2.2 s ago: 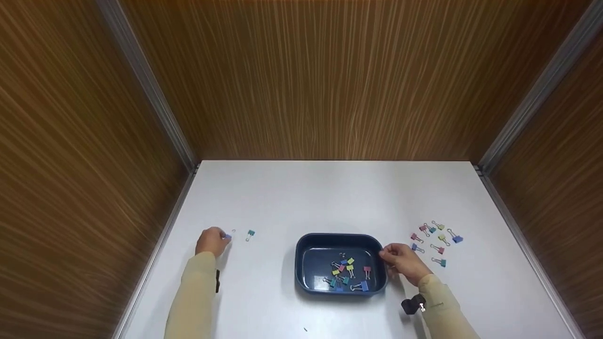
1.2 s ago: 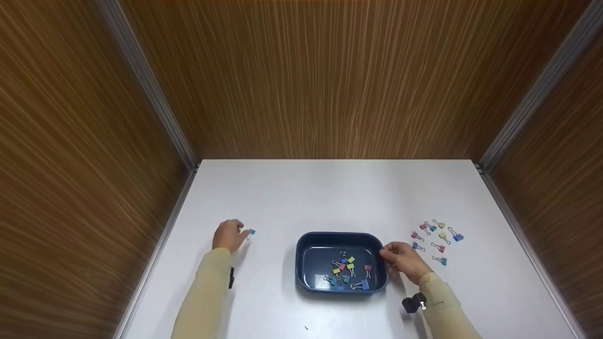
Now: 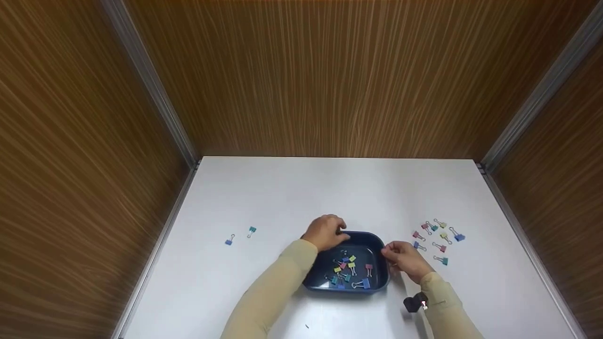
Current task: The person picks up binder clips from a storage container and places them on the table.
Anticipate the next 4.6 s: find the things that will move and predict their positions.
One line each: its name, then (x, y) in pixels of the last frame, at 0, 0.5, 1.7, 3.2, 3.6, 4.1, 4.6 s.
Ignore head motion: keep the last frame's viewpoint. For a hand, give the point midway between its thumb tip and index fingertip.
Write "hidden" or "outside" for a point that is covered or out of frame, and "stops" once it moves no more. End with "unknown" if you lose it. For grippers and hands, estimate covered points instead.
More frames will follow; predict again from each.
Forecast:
left hand: (352, 230) (373, 252) (373, 260) (372, 252) (373, 252) (372, 238) (336, 214)

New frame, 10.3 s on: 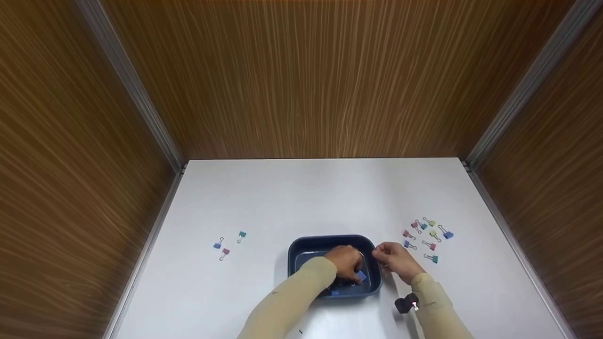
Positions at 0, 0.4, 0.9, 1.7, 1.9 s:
large blue binder clip: (361, 275) (360, 273) (359, 267) (354, 246) (345, 236)
left hand: (363, 276) (362, 272) (364, 264) (358, 243) (351, 234)

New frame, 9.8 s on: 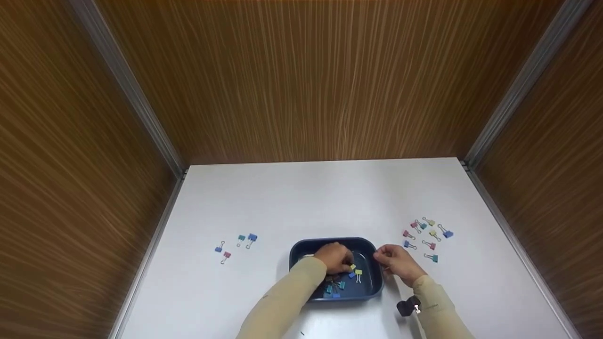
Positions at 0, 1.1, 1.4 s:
yellow binder clip: (352, 266) (356, 260) (356, 253)
left hand: (357, 265) (359, 260) (361, 253)

